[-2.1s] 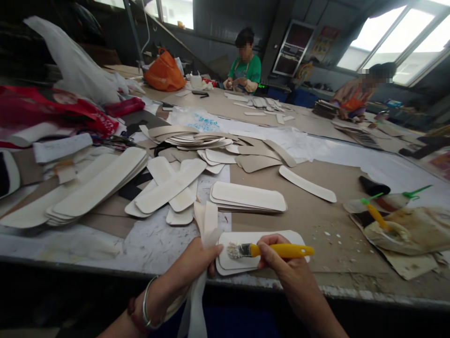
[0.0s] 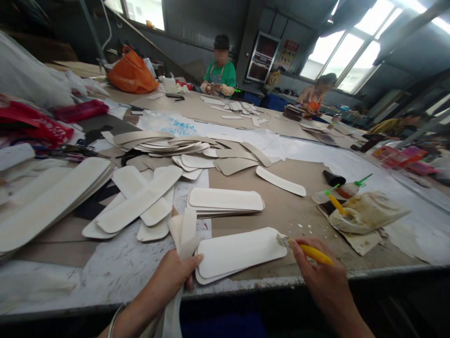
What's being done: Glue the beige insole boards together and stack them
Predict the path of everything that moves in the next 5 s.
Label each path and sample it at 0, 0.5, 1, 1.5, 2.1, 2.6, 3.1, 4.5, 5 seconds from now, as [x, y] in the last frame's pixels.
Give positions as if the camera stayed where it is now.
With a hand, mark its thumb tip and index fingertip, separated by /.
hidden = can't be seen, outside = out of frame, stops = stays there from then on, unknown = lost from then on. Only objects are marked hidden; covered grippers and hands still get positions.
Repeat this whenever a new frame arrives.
yellow-handled glue brush: [307, 250] [237, 264] [250, 278] [268, 262] [232, 235] [238, 246] [217, 252] [283, 232] [281, 242]
bundle of white fabric strips: [183, 249] [197, 269] [202, 275] [219, 283] [163, 264] [177, 259] [185, 257] [198, 250] [198, 248]
white fabric strip: hidden hidden [226, 262] [248, 281] [252, 277] [273, 273] [252, 255] [242, 254] [240, 256]
left hand: [204, 253]/[194, 280] [226, 276]/[223, 293] [229, 277]/[228, 286] [247, 303]/[248, 292] [187, 252]/[190, 263] [198, 262]/[195, 274] [207, 263]/[202, 280] [219, 267]/[206, 278] [219, 267]/[205, 284]
right hand: [295, 247]/[295, 247] [211, 277]/[217, 271] [227, 267]/[229, 275] [259, 240]/[262, 249] [223, 242]/[230, 251] [231, 254]/[239, 260] [219, 257]/[223, 255] [282, 241]/[283, 243] [283, 247]/[282, 247]

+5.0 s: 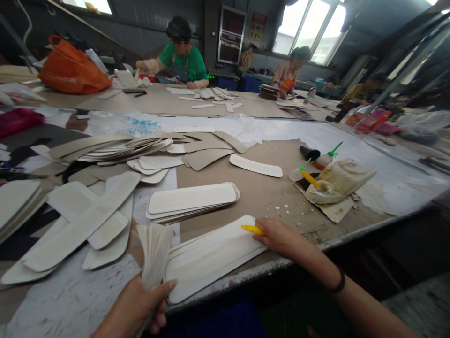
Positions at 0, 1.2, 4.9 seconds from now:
yellow-handled glue brush: [255, 230] [284, 235] [276, 252]
bundle of white fabric strips: [154, 263] [144, 271] [96, 300]
white fabric strip: [213, 254] [219, 253] [209, 266]
left hand: [181, 277]/[164, 302] [173, 277]/[165, 291] [133, 285]/[132, 302]
right hand: [256, 235]/[256, 234] [260, 229]/[271, 238] [252, 249]/[261, 266]

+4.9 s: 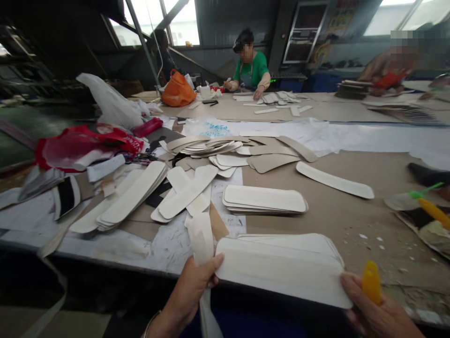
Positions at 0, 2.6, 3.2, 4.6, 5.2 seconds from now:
yellow-handled glue brush: [372, 289] outside [297, 264] [296, 277] [371, 251]
bundle of white fabric strips: [202, 251] hidden [221, 244] [224, 235] [225, 237]
beige insole board: [283, 269] [262, 199] stops
right hand: [334, 271]/[341, 296] outside/[442, 268] [283, 255]/[280, 258] [289, 271]/[282, 268] [351, 243]/[347, 244]

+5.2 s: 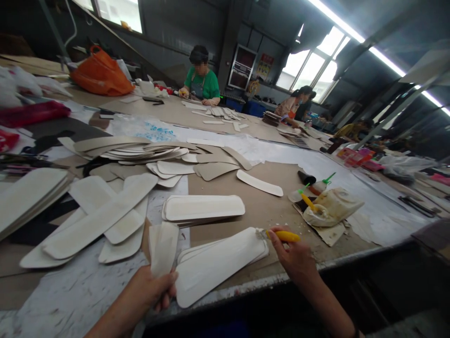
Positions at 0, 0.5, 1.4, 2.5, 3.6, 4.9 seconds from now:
yellow-handled glue brush: [280, 236] [228, 282] [205, 271] [219, 259] [204, 258] [253, 232]
bundle of white fabric strips: [162, 258] [153, 255] [165, 280] [137, 300] [164, 270] hidden
white fabric strip: hidden hidden [192, 263] [236, 286] [235, 271] [217, 263]
left hand: [182, 269]/[173, 294] [181, 265]/[172, 271] [199, 297]/[202, 288] [165, 285]/[159, 324] [185, 274]/[177, 301] unknown
right hand: [269, 233]/[268, 233] [224, 281]/[214, 287] [183, 280]/[189, 285] [212, 275]/[225, 276] [212, 275]/[215, 266] [254, 240]/[253, 242]

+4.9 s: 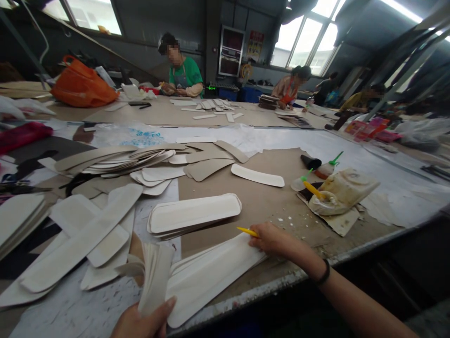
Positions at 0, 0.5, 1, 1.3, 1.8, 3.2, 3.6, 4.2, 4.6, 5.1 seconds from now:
yellow-handled glue brush: [250, 233] [270, 231] [273, 244] [276, 256] [279, 269] [263, 227] [245, 198] [214, 273] [240, 266] [275, 249]
bundle of white fabric strips: hidden hidden [124, 310] [101, 323] [94, 328] [94, 278] [132, 282] [149, 286] [141, 292] [142, 291]
beige insole board: [214, 277] [217, 278] [203, 288] [190, 301] [189, 312] [194, 233] [201, 211] [192, 215] stops
white fabric strip: [213, 272] [217, 271] [213, 274] [203, 279] [200, 289] [198, 231] [203, 209] [192, 215] stops
right hand: [252, 242]/[252, 243] [266, 234]/[266, 239] unknown

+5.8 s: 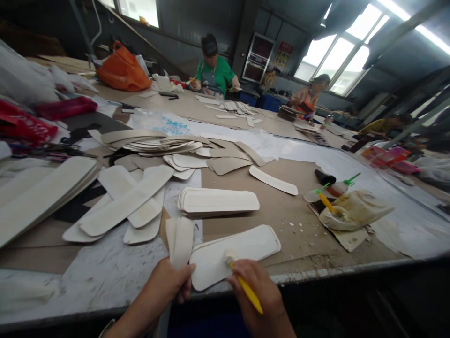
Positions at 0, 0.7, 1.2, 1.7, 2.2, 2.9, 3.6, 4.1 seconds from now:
yellow-handled glue brush: [244, 284] [219, 262] [236, 280] [237, 248] [219, 242] [250, 241] [264, 228] [265, 227]
bundle of white fabric strips: [179, 252] [184, 272] [187, 280] [169, 333] [169, 322] [176, 319] [203, 320] hidden
white fabric strip: hidden hidden [214, 278] [258, 278] [253, 262] [235, 251] [231, 250] [229, 252]
left hand: [198, 262]/[191, 286] [209, 279]/[206, 311] [210, 291]/[215, 291] [202, 322]/[206, 324] [195, 301]/[198, 302] [193, 298]/[200, 299] [191, 297]/[199, 295] unknown
right hand: [239, 273]/[234, 267] [191, 272]/[206, 273] [219, 257]/[218, 266] [228, 266]/[243, 269] [220, 259]/[225, 262] [248, 252]/[253, 255] [264, 232]/[266, 233] [264, 231]/[269, 232]

